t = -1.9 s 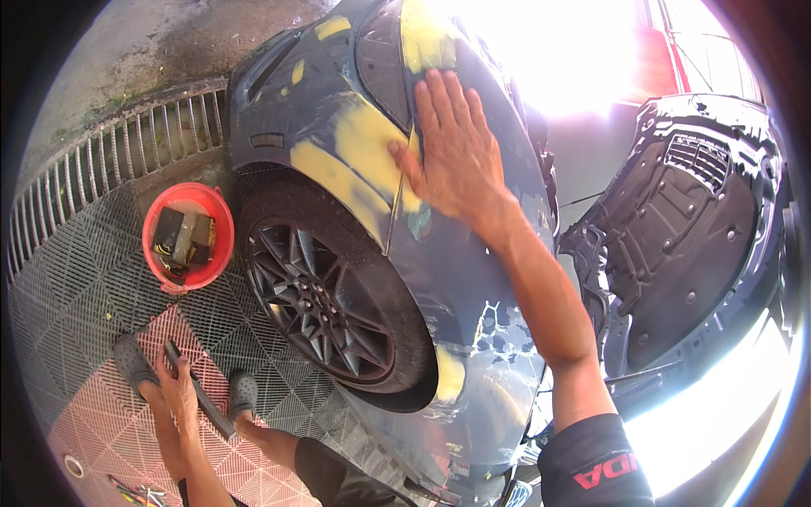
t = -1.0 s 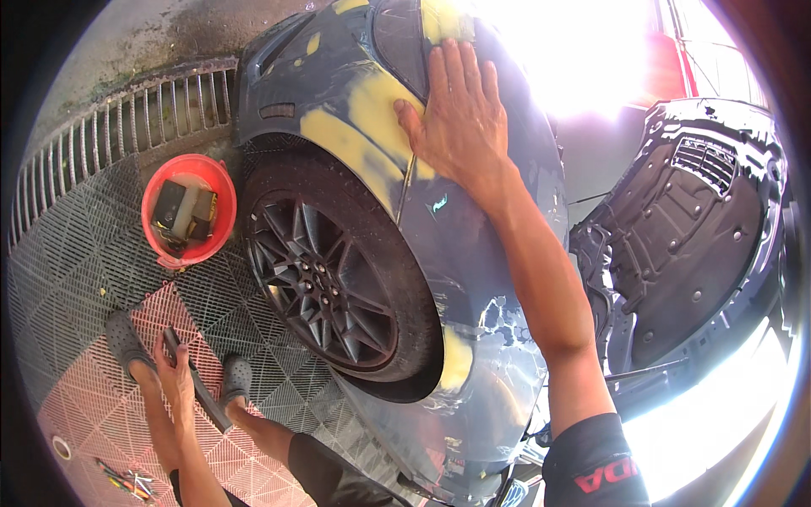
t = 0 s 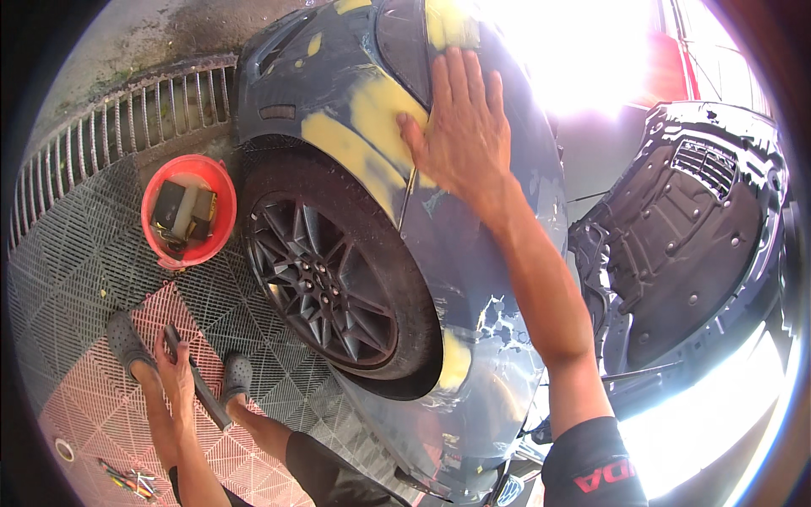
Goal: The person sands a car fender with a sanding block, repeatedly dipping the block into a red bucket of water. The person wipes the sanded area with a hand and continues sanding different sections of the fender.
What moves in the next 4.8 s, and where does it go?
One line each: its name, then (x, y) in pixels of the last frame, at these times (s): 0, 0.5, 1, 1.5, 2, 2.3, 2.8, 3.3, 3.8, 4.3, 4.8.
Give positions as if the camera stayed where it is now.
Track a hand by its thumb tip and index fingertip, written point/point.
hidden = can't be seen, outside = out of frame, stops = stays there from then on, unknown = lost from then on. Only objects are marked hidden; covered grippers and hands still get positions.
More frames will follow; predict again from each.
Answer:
long dark sanding block: (198, 379) (198, 379) (239, 384) (265, 394) (284, 385) (387, 307) (458, 196) (448, 122) (472, 188) (457, 128) (457, 128)
left hand: (180, 343)/(163, 330) (182, 342)/(164, 327) (227, 355)/(205, 342) (262, 370)/(248, 355) (280, 364)/(253, 342) (399, 290)/(367, 251) (469, 161)/(436, 116) (457, 102)/(425, 63) (475, 141)/(442, 101) (464, 91)/(428, 54) (464, 86)/(428, 48)
right hand: (406, 112)/(446, 57) (444, 214)/(472, 155) (520, 265)/(539, 212) (547, 299)/(541, 251) (541, 265)/(541, 228) (546, 153)/(541, 118) (543, 129)/(529, 98) (549, 129)/(530, 97) (555, 130)/(537, 97) unknown

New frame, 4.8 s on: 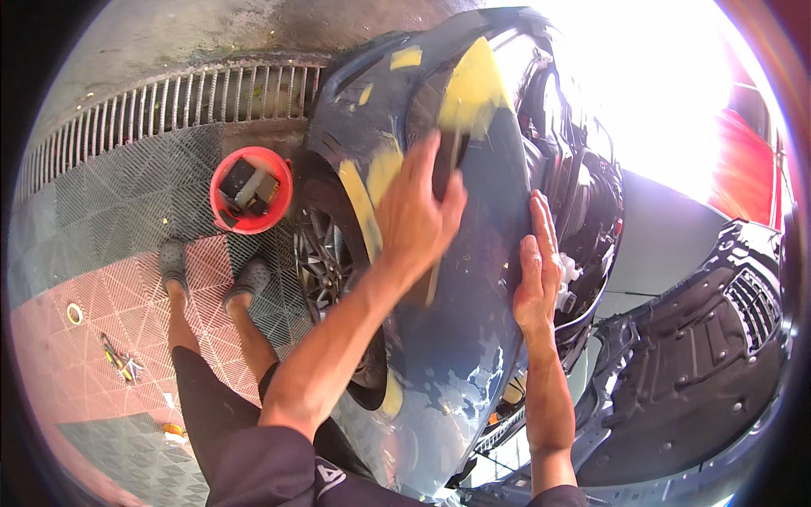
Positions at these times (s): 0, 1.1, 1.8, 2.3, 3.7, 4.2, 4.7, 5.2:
long dark sanding block: (435, 215) (438, 235) (442, 212) (424, 281) (438, 228) (427, 278) (398, 288) (384, 191)
left hand: (456, 175)/(432, 132) (458, 186)/(434, 143) (457, 175)/(434, 130) (450, 232)/(429, 188) (456, 194)/(435, 148) (445, 250)/(423, 204) (409, 244)/(385, 211) (391, 152)/(364, 133)

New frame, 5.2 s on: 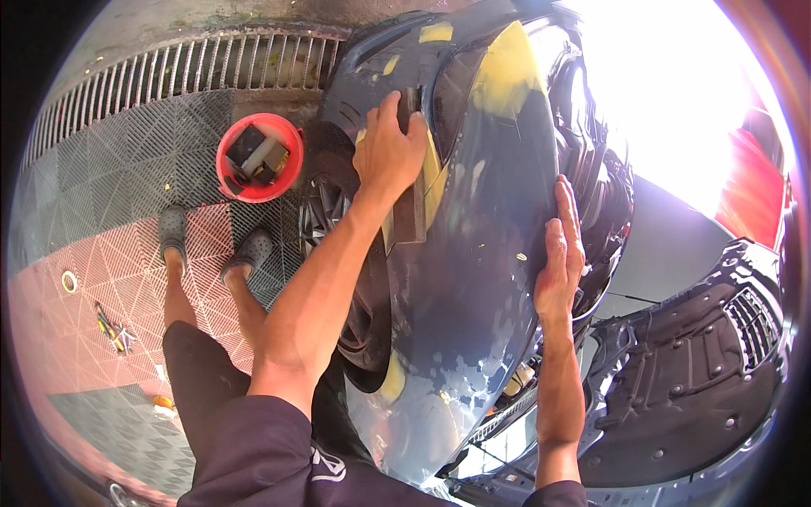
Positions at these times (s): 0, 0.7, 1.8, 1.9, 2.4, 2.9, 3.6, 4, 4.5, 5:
long dark sanding block: (409, 167) (416, 218) (406, 156) (416, 216) (412, 250) (417, 177) (418, 175) (419, 206) (425, 191) (428, 208)
left hand: (422, 128)/(394, 106) (428, 180)/(400, 151) (407, 104)/(379, 93) (415, 167)/(388, 148) (412, 197)/(382, 173) (403, 125)/(378, 111) (409, 116)/(385, 101) (418, 158)/(391, 131) (426, 141)/(393, 117) (430, 157)/(392, 132)

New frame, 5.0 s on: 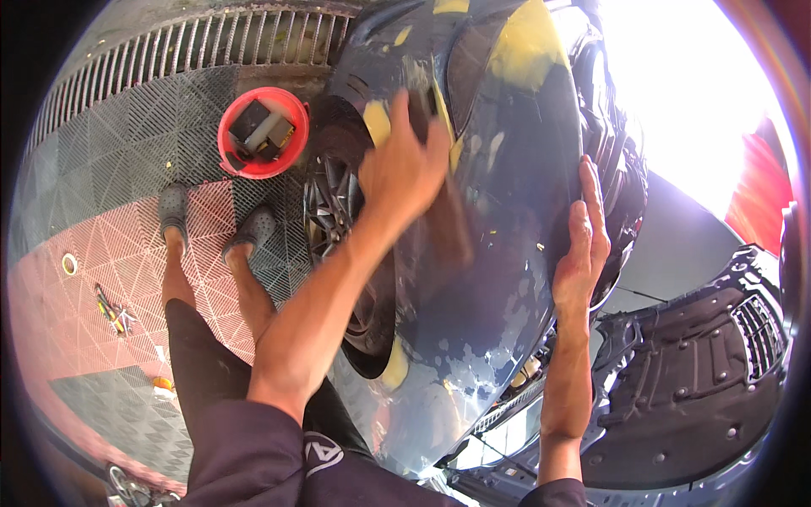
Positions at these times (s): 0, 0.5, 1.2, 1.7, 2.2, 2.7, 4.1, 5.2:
long dark sanding block: (436, 180) (394, 261) (377, 184) (380, 191) (356, 164) (379, 184) (390, 200) (388, 228)
left hand: (440, 125)/(398, 99) (412, 233)/(385, 183) (388, 157)/(366, 126) (390, 155)/(366, 132) (362, 122)/(342, 108) (389, 152)/(367, 125) (403, 157)/(383, 122) (398, 205)/(380, 165)

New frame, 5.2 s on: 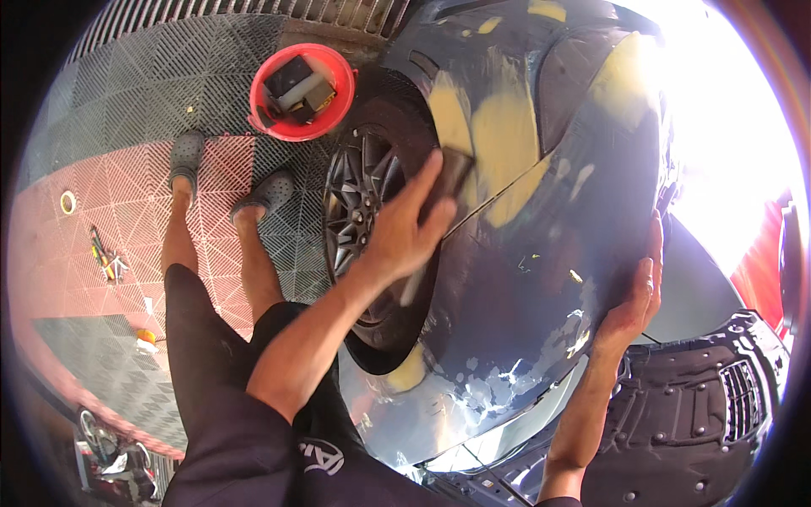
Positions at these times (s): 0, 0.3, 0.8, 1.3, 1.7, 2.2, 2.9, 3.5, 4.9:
long dark sanding block: (430, 226) (401, 147) (417, 164) (415, 159) (418, 146) (457, 230) (367, 132) (268, 118) (282, 103)
small black sanding block: (288, 77) (288, 77) (288, 77) (288, 77) (288, 77) (288, 77) (288, 77) (288, 77) (284, 108)
left hand: (446, 203)/(431, 154) (414, 103)/(391, 81) (430, 116)/(408, 94) (435, 128)/(414, 91) (441, 109)/(420, 74) (491, 211)/(476, 145) (378, 77)/(376, 70) (281, 89)/(270, 80) (273, 106)/(290, 93)
right hand: (652, 254)/(655, 213) (650, 244)/(655, 202) (653, 252)/(656, 215) (650, 248)/(654, 206) (648, 248)/(655, 207) (642, 254)/(654, 217) (571, 234)/(605, 190) (309, 85)/(300, 88) (473, 209)/(499, 160)

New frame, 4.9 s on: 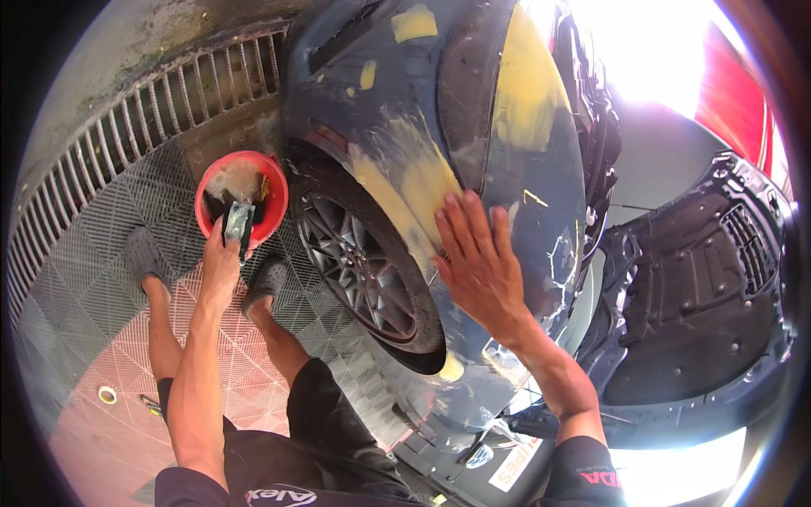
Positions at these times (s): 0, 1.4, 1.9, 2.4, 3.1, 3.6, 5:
small black sanding block: (246, 232) (270, 282) (277, 282) (582, 165) (587, 152) stops
folded dark sandpaper sheet: (234, 226) (252, 270) (268, 280) (381, 249) (436, 228) (433, 220) (428, 235)
left hand: (238, 238)/(242, 217) (269, 262)/(265, 261) (294, 267)/(277, 258) (389, 235)/(387, 233) (444, 189)/(440, 199) (436, 178)/(429, 182) (433, 188)/(423, 190)
right hand: (440, 257)/(442, 212) (433, 269)/(434, 221) (406, 217)/(405, 165) (558, 187)/(558, 176) (568, 129)/(564, 120) (570, 130)/(567, 116) (574, 129)/(569, 108)

